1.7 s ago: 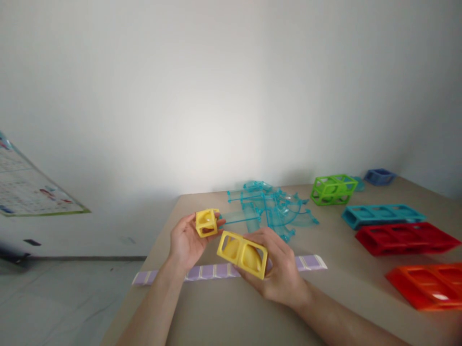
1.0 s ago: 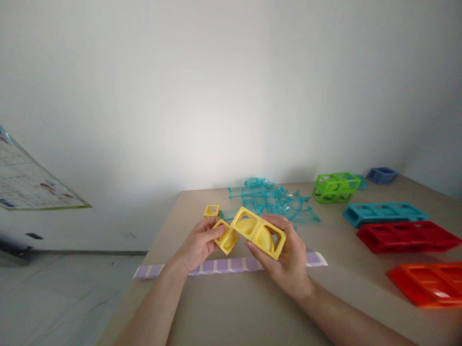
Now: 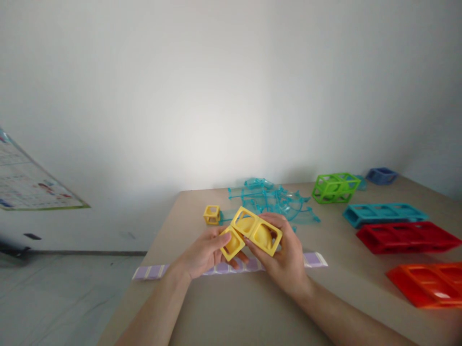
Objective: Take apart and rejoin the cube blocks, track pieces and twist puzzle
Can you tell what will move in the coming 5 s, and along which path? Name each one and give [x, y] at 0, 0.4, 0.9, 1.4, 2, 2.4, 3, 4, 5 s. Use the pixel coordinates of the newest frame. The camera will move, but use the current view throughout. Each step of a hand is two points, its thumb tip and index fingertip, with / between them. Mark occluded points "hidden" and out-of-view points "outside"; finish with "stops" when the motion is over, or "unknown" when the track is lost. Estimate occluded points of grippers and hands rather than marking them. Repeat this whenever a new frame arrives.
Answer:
yellow joined cube block: [256, 231] [248, 230] [245, 233] [248, 233] [248, 230] [248, 231] [243, 236] [235, 250] [230, 233]
yellow single cube: [231, 244] [227, 241] [225, 246] [225, 244] [229, 240] [229, 241] [227, 249] [221, 274] hidden
yellow single cube: [212, 214] [212, 214] [212, 214] [212, 214] [210, 217] [207, 215] [201, 204] [244, 225] hidden
left hand: [233, 235]/[244, 237] [232, 227]/[242, 230] [232, 232]/[243, 235] [218, 215]/[231, 226] [210, 221]/[209, 221] [205, 211]/[205, 218] [198, 204]/[200, 208] [236, 238]/[240, 232] [223, 219]/[231, 216]
right hand: [250, 240]/[261, 223] [251, 244]/[253, 223] [248, 245]/[249, 221] [251, 244]/[254, 223] [254, 242]/[255, 219] [254, 243]/[253, 220] [251, 247]/[248, 223] [241, 261]/[240, 237] [258, 255]/[247, 255]

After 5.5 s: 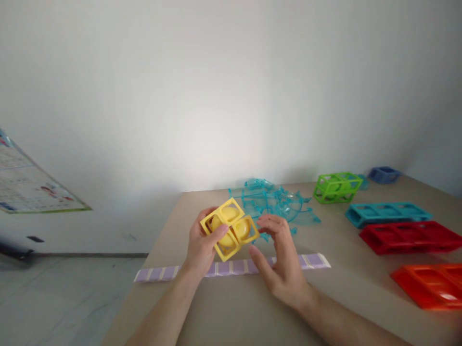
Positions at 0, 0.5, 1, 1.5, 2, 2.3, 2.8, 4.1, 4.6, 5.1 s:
yellow joined cube block: [230, 230] [237, 239] [235, 233] [245, 240] [242, 244] [241, 242] [239, 243] [239, 242] [241, 242] [247, 227]
left hand: [228, 224]/[218, 211] [235, 234]/[226, 216] [226, 229]/[223, 219] [243, 244]/[240, 225] [243, 245]/[238, 225] [242, 239]/[235, 224] [236, 233]/[231, 223] [241, 245]/[229, 217] [242, 245]/[229, 216] [248, 251]/[229, 225]
right hand: [255, 247]/[258, 227] [248, 245]/[253, 214] [249, 246]/[257, 215] [263, 232]/[262, 212] [258, 238]/[259, 215] [259, 236]/[259, 214] [255, 234]/[251, 218] [254, 238]/[251, 239] [256, 238]/[251, 232] [241, 256]/[270, 209]

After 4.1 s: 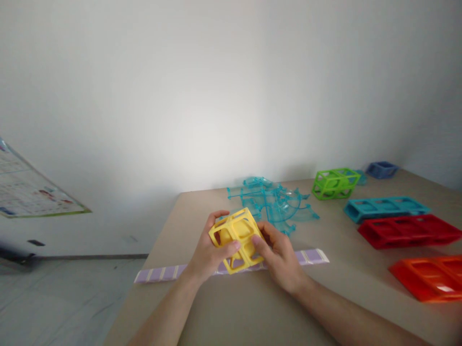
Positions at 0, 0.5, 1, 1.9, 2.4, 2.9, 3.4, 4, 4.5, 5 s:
yellow joined cube block: [238, 240] [239, 240] [245, 225] [410, 159] [378, 180] [380, 182] [385, 182] stops
teal cube block row: [387, 209] [387, 209] [387, 209] [387, 209] [387, 209] [387, 209] [387, 209] [387, 209] [403, 206] [404, 206]
red cube block row: [409, 232] [409, 232] [409, 232] [409, 232] [409, 232] [409, 232] [398, 233] [437, 229] [441, 228] [434, 231]
left hand: [239, 243]/[227, 215] [240, 244]/[227, 214] [247, 249]/[227, 224] [246, 246]/[244, 224] [244, 244]/[244, 226] [244, 245]/[248, 232] [255, 253]/[265, 246] [392, 255]/[395, 221] [393, 233]/[396, 216] [387, 226]/[384, 211]
right hand: [253, 236]/[249, 237] [254, 236]/[250, 230] [240, 254]/[268, 207] [391, 159]/[461, 137] [369, 183]/[389, 171] [391, 184]/[406, 173] [378, 213]/[380, 213] [388, 217]/[390, 211] [397, 228]/[401, 229] [405, 231]/[412, 238]

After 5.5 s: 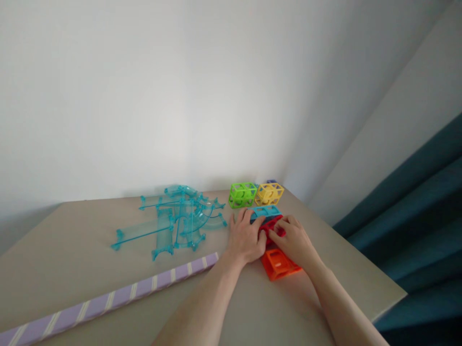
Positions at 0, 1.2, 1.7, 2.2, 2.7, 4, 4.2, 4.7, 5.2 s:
teal cube block row: [265, 213] [256, 210] [255, 209] [256, 209] [260, 211] [266, 208] [267, 209] [267, 209] [261, 213]
orange cube block row: [282, 264] [282, 264] [282, 264] [282, 264] [284, 262] [286, 258] [287, 258] [291, 255] [291, 255]
left hand: [264, 232]/[266, 219] [263, 229]/[268, 230] [262, 229]/[266, 230] [260, 229]/[265, 232] [259, 230]/[265, 232] [266, 225]/[271, 226] [265, 226]/[271, 227] [264, 224]/[272, 220] [245, 274]/[260, 268]
right hand: [272, 230]/[275, 236] [280, 217]/[279, 217] [267, 197]/[265, 183] [272, 195]/[273, 178] [288, 245]/[285, 235] [295, 247]/[291, 242] [296, 246]/[292, 242] [303, 241]/[300, 240] [297, 272]/[297, 277]

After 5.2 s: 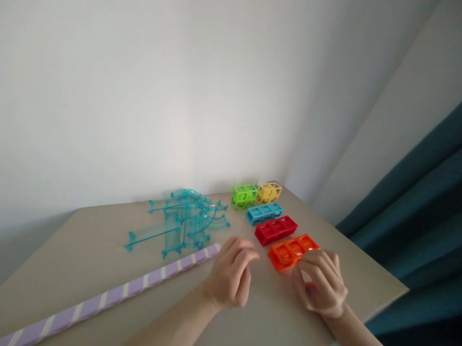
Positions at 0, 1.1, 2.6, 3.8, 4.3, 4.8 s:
purple and white twist puzzle: [130, 287] [51, 315] [120, 236] [136, 212] [143, 245] [136, 237]
left hand: [249, 268]/[263, 262] [157, 265]/[164, 264] [139, 251]/[140, 249] [154, 270]/[159, 252] [153, 270]/[161, 256] [152, 274]/[161, 253]
right hand: [298, 267]/[298, 271] [162, 263]/[163, 268] [169, 259]/[173, 264] [171, 260]/[159, 309] [158, 295]/[171, 294] [164, 273]/[182, 286]

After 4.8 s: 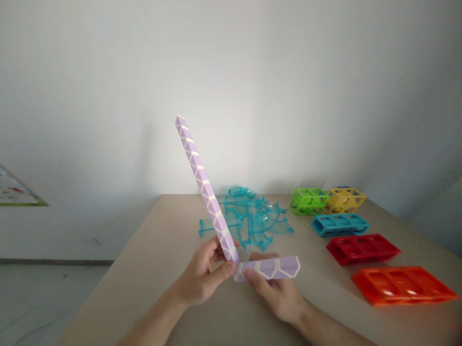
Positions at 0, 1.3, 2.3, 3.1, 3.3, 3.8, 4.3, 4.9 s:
purple and white twist puzzle: [222, 229] [224, 227] [239, 219] [223, 229] [222, 232] [223, 231] [223, 231] [202, 230]
left hand: [235, 266]/[236, 247] [245, 283]/[239, 255] [244, 298]/[253, 268] [237, 260]/[237, 254] [234, 254]/[234, 251] [234, 256]/[235, 255] [233, 257]/[233, 257] [237, 260]/[234, 250]
right hand: [245, 268]/[260, 286] [242, 278]/[249, 288] [235, 281]/[235, 276] [236, 274]/[234, 282] [235, 272]/[234, 278] [234, 274]/[235, 282] [236, 271]/[235, 280] [239, 260]/[236, 270]

